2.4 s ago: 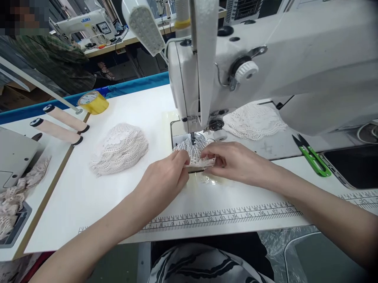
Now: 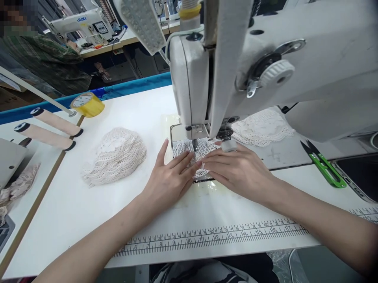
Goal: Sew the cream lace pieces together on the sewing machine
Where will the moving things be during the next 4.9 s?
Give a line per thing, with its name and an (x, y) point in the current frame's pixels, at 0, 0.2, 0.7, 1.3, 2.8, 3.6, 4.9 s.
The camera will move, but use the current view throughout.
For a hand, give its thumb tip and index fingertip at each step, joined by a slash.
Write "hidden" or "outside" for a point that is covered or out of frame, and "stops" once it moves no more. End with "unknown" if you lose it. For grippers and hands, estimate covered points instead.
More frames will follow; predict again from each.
cream lace piece: (197, 156) (196, 153) (193, 147) (192, 150) (188, 143) (187, 140) (203, 173)
left hand: (193, 173)/(203, 164) (193, 167)/(202, 159) (191, 159)/(198, 157) (197, 173)/(203, 163) (197, 170)/(200, 159) (196, 166)/(198, 154) (200, 173)/(201, 157)
right hand: (213, 163)/(205, 168) (211, 159)/(204, 164) (206, 153)/(201, 154) (207, 160)/(203, 162) (205, 160)/(200, 158) (204, 157)/(198, 151) (207, 156)/(203, 149)

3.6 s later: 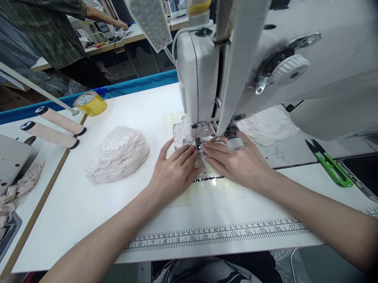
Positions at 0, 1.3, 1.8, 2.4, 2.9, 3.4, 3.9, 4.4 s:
cream lace piece: (190, 138) (206, 171) (206, 169) (205, 157) (205, 162) (205, 160) (203, 156) (199, 151)
left hand: (199, 164)/(202, 153) (204, 171)/(204, 155) (203, 169)/(204, 153) (197, 172)/(200, 170) (196, 174)/(203, 163) (195, 169)/(204, 158) stops
right hand: (208, 156)/(202, 150) (211, 154)/(206, 148) (209, 156)/(207, 150) (205, 183)/(205, 165) (221, 164)/(207, 169) (220, 159)/(205, 163) (215, 159)/(203, 161) (213, 159)/(203, 160)

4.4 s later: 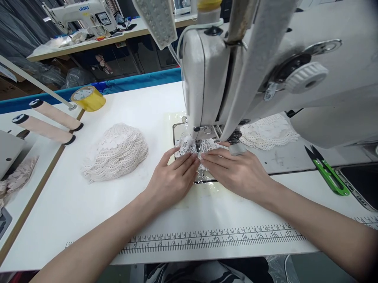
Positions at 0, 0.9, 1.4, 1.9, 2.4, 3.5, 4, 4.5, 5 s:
cream lace piece: (198, 153) (192, 142) (187, 133) (188, 199) (194, 190) (191, 185) (189, 182) (190, 184) (191, 189)
left hand: (196, 170)/(203, 161) (197, 167)/(199, 155) (194, 161)/(193, 144) (198, 188)/(207, 177) (194, 164)/(188, 171) (197, 177)/(196, 172) (195, 174)/(196, 175) (196, 177)/(197, 177) (198, 181)/(198, 178)
right hand: (212, 162)/(203, 162) (206, 161)/(201, 154) (207, 161)/(203, 153) (211, 159)/(204, 155) (202, 195)/(193, 181) (208, 172)/(205, 173) (209, 174)/(203, 170) (210, 177)/(205, 178) (216, 178)/(209, 181)

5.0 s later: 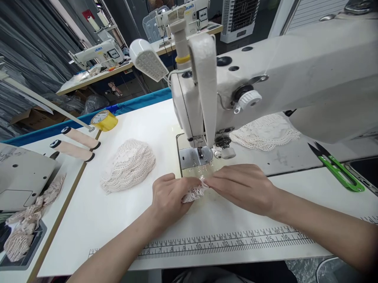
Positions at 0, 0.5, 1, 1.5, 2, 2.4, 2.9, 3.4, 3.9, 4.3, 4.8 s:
cream lace piece: (194, 193) (197, 199) (194, 178) (193, 170) (194, 169) (194, 169) (195, 169) (193, 162) (195, 160) (194, 163) (191, 160)
left hand: (200, 185)/(199, 183) (203, 188)/(204, 190) (203, 184)/(208, 176) (205, 179)/(207, 166) (204, 176)/(207, 163) (204, 175)/(207, 163) (206, 182)/(204, 166) (181, 168)/(190, 171) (196, 164)/(198, 171) (199, 180)/(205, 172) (198, 174)/(204, 168)
right hand: (215, 181)/(208, 185) (213, 183)/(209, 189) (207, 164)/(208, 166) (217, 167)/(213, 169) (218, 163)/(212, 163) (218, 163)/(213, 164) (218, 162)/(208, 160) (208, 171)/(204, 171) (206, 160)/(205, 161) (212, 169)/(209, 173) (212, 162)/(209, 168)

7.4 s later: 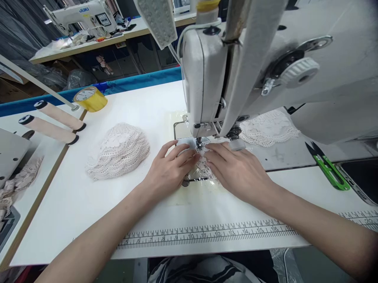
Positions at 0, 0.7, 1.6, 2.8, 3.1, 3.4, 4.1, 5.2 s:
cream lace piece: (202, 167) (205, 160) (208, 152) (207, 148) (207, 147) (207, 146) (206, 172) (141, 200)
left hand: (190, 161)/(201, 156) (191, 165)/(203, 159) (193, 165)/(203, 160) (190, 161)/(199, 152) (190, 159)/(198, 151) (192, 157)/(196, 146) (195, 174)/(200, 172) (122, 171)/(132, 173)
right hand: (211, 159)/(207, 155) (215, 159)/(209, 156) (217, 163)/(207, 168) (218, 158)/(204, 157) (217, 158)/(203, 155) (216, 155)/(203, 150) (208, 178)/(203, 174) (170, 191)/(154, 173)

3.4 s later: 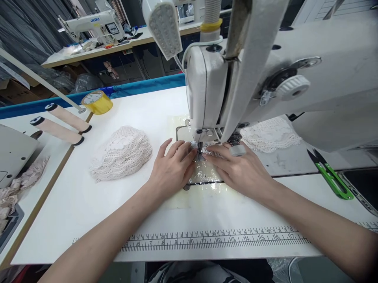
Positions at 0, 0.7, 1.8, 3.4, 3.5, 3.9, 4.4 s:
cream lace piece: (208, 150) (206, 176) (142, 202) (117, 154) stops
cream lace piece: (270, 134) (270, 134) (270, 134) (270, 134) (270, 134) (263, 136) (210, 218)
left hand: (193, 161)/(197, 150) (195, 178)/(201, 175) (126, 173)/(134, 174) (207, 178)/(207, 174) (204, 175)/(204, 172) (198, 169)/(199, 170) (198, 170)/(193, 176)
right hand: (217, 159)/(204, 154) (208, 182)/(204, 177) (171, 193)/(156, 175) unknown

